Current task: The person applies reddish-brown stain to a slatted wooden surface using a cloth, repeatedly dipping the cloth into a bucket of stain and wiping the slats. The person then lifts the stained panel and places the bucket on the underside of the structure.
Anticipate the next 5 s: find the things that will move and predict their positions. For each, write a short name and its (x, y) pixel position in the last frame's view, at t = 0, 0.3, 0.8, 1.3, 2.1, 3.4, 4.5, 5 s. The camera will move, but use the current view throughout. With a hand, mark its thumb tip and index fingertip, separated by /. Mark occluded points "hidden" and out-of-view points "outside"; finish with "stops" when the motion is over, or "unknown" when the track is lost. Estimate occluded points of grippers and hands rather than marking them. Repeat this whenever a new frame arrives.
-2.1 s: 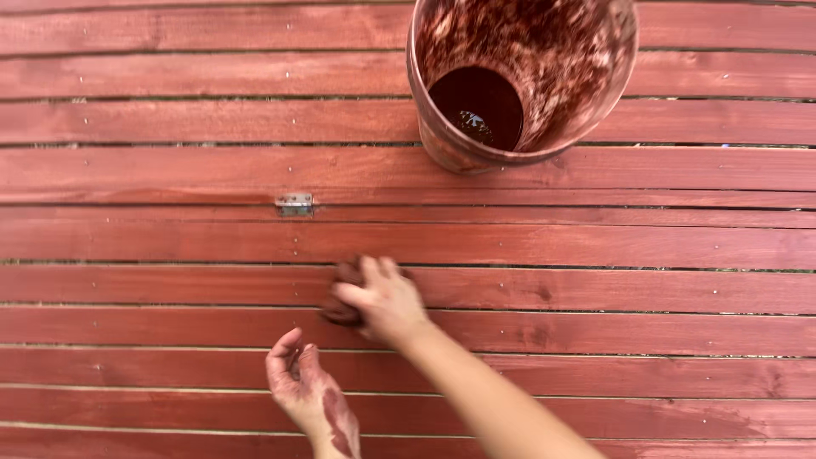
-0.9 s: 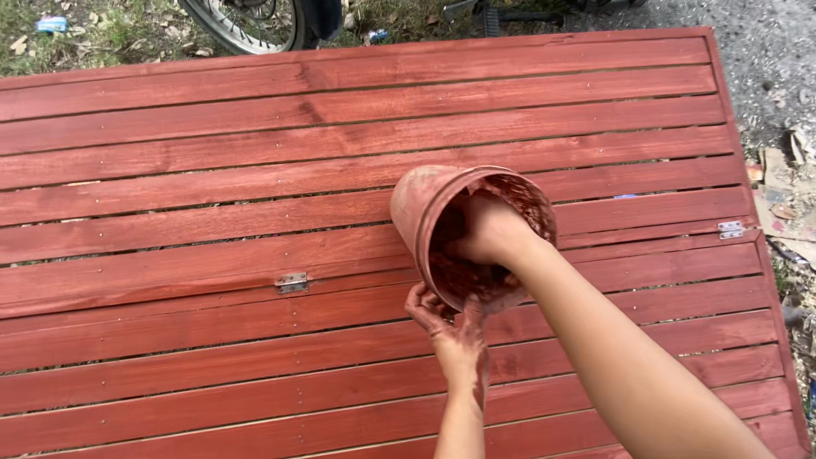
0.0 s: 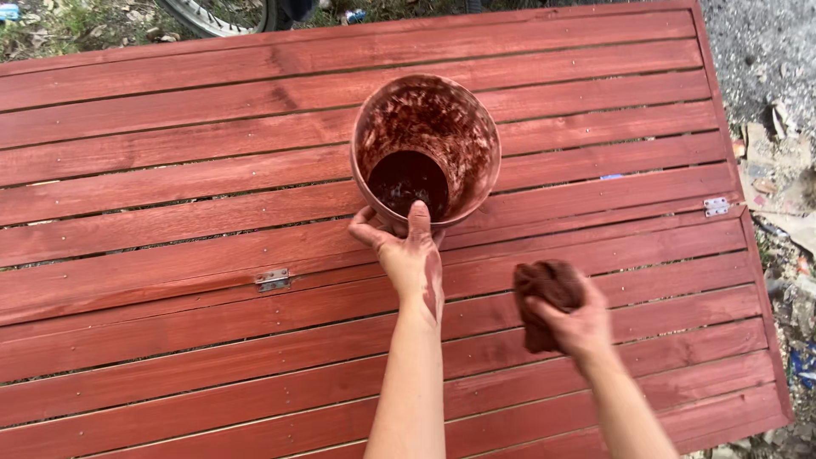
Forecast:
stain-covered plastic bucket: (425, 153) (412, 167) stops
brown stain-soaked cloth: (546, 303) (526, 293) (481, 289) (468, 290) (617, 232) (524, 277) (488, 332) (624, 299)
left hand: (415, 198)/(376, 204) (378, 286)/(367, 285) (330, 357)/(315, 356) (357, 360)/(343, 353) (415, 359)/(406, 351) (481, 351)/(476, 343) (462, 380)/(455, 370) (555, 336)/(547, 325)
right hand: (526, 298)/(547, 261) (517, 292)/(536, 267) (468, 293)/(485, 278) (464, 302)/(466, 270) (605, 232)/(632, 216) (529, 286)/(528, 255) (490, 355)/(488, 322) (632, 320)/(630, 288)

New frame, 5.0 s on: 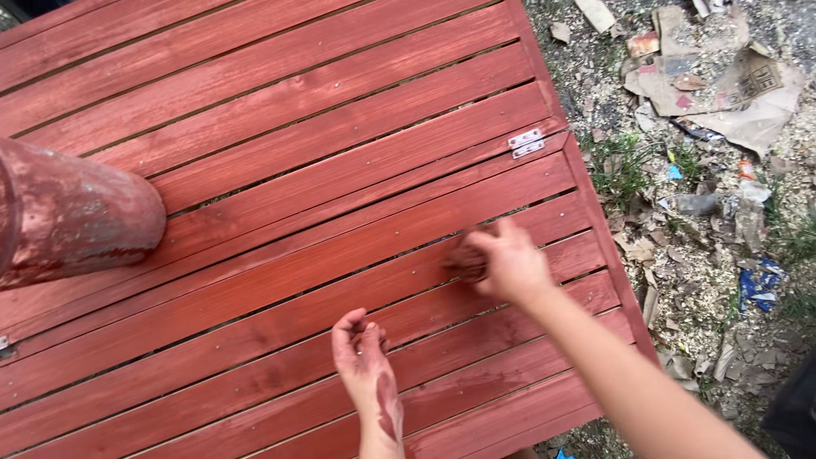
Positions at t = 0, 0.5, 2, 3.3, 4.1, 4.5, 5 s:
stain-covered plastic bucket: (64, 214) (64, 214) (64, 214) (64, 214) (16, 185) (86, 238) (359, 383)
brown stain-soaked cloth: (469, 260) (591, 253) (586, 264) (624, 277) (266, 434) outside outside
left hand: (370, 326)/(361, 315) (374, 344)/(367, 333) (422, 327)/(418, 317) (331, 363)/(322, 353) (20, 246)/(53, 258) (88, 327)/(62, 300) outside/(283, 415)
right hand: (482, 282)/(472, 246) (571, 264)/(597, 233) (589, 273)/(627, 234) (597, 275)/(636, 264) (265, 454)/(268, 422) outside/(327, 446) outside/(405, 444)

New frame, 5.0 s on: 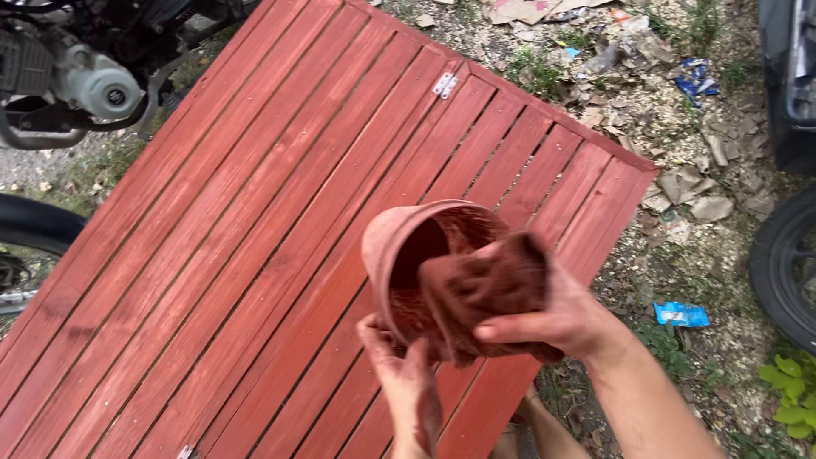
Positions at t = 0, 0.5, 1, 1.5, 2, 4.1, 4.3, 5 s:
stain-covered plastic bucket: (427, 268) (567, 252) (525, 161) (513, 143) (501, 159) (508, 163) stops
brown stain-soaked cloth: (487, 296) (558, 274) (606, 259) (600, 221) (507, 341) hidden hidden (558, 227)
left hand: (424, 339)/(393, 319) (540, 316)/(518, 289) (494, 227)/(459, 210) (483, 207)/(451, 196) (477, 209)/(439, 207) (467, 323)/(459, 318) (482, 312)/(475, 308) (509, 267)/(482, 265)
right hand: (493, 333)/(473, 262) (533, 282)/(526, 227) (589, 281)/(604, 245) (611, 244)/(608, 214) (508, 374)/(499, 336) (520, 334)/(508, 330) (510, 376)/(499, 353) (569, 257)/(566, 227)

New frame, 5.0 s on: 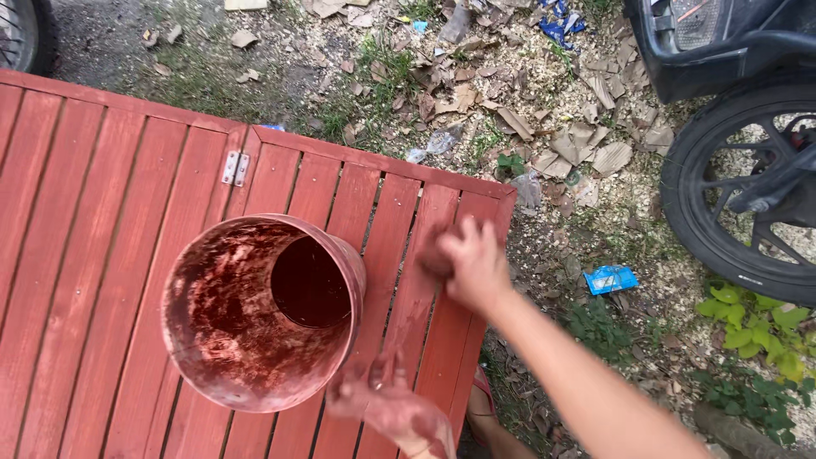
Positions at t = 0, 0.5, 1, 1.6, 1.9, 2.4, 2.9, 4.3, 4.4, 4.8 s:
stain-covered plastic bucket: (265, 310) (266, 310) (184, 266) (178, 238) (167, 233) (90, 259) outside outside outside outside
brown stain-soaked cloth: (440, 255) (416, 316) (407, 300) (452, 168) (421, 270) (326, 443) (413, 119) (340, 362) (316, 442) outside
left hand: (360, 377)/(344, 363) (318, 375)/(269, 373) (245, 350)/(192, 332) (237, 312)/(197, 313) (230, 304)/(193, 300) (161, 345)/(120, 338) (100, 396)/(12, 408) outside outside outside
right hand: (462, 285)/(448, 254) (441, 333)/(416, 314) (417, 340)/(407, 303) (463, 206)/(448, 168) (432, 304)/(416, 264) outside/(312, 446) (407, 143)/(406, 109) (357, 391)/(321, 360) (324, 458)/(297, 426) outside

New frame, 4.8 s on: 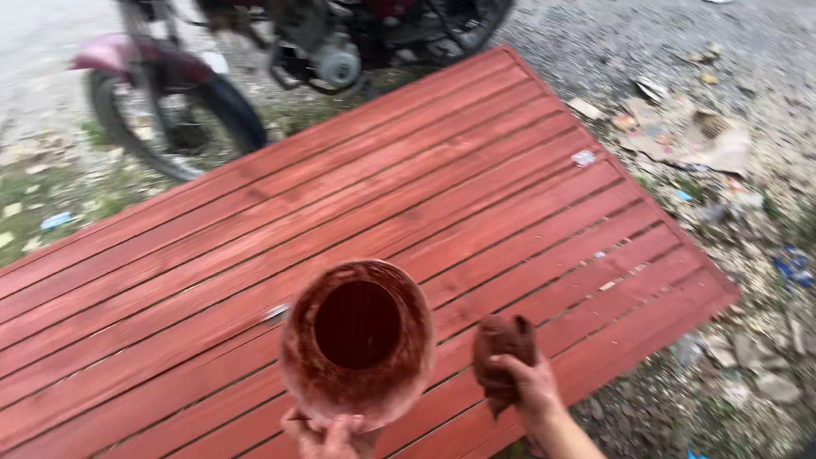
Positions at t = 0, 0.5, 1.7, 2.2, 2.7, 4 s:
stain-covered plastic bucket: (357, 344) (271, 452) outside outside outside outside
brown stain-soaked cloth: (504, 360) (371, 382) (144, 429) outside outside outside
left hand: (344, 414)/(305, 394) outside outside outside outside outside
right hand: (496, 359)/(496, 336) (372, 391)/(368, 362) (157, 411)/(132, 401) outside outside outside

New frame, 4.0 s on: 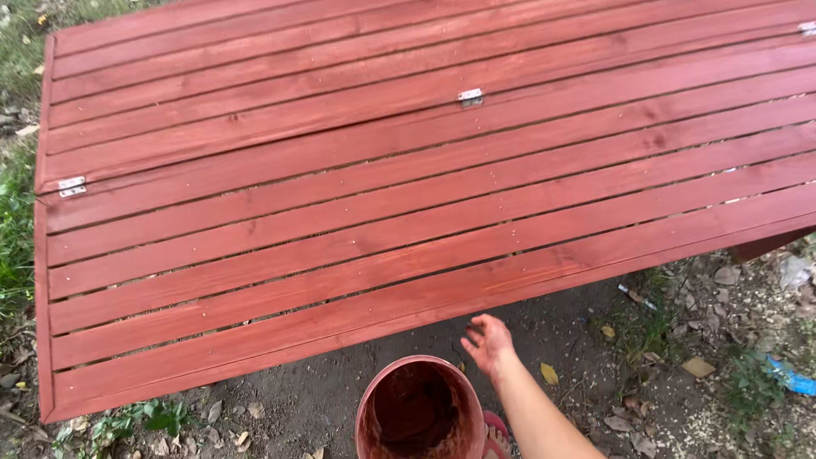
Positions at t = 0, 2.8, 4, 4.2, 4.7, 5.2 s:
stain-covered plastic bucket: (420, 414) hidden (339, 91) (334, 104) (338, 54) (331, 36)
brown stain-soaked cloth: (413, 418) hidden (330, 103) (334, 112) (337, 56) (329, 36)
hinged slatted wooden panel: (491, 198) (407, 2) outside outside outside outside
right hand: (470, 298)/(469, 296) outside outside outside outside outside

